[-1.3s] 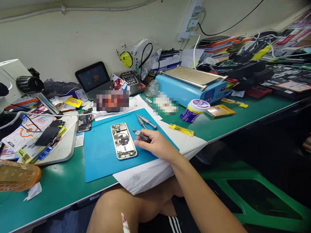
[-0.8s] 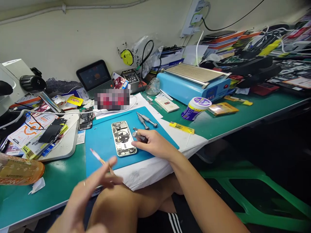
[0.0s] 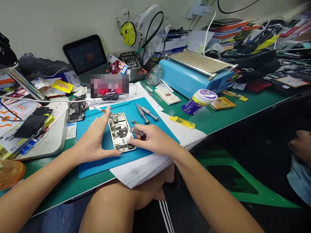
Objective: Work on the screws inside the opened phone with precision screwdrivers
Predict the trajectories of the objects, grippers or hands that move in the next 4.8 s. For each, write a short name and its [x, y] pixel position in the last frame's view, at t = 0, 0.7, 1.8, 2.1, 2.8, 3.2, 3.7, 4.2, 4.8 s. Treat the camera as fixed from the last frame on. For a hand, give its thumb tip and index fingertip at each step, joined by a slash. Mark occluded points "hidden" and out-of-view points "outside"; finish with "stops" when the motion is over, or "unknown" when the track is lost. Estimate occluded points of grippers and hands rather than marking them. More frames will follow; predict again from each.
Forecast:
dark-handled precision screwdriver: [139, 133] [136, 134] [137, 133] [137, 133] [138, 133] [138, 133] [135, 135] [135, 135] [133, 135]
left hand: [123, 155]/[111, 108] [122, 154]/[112, 109] [124, 156]/[115, 108] stops
right hand: [130, 140]/[142, 140] [130, 144]/[139, 141] [131, 144]/[139, 140] [132, 144]/[139, 139] [133, 144]/[139, 140] [133, 144]/[138, 141] [129, 145]/[137, 141] stops

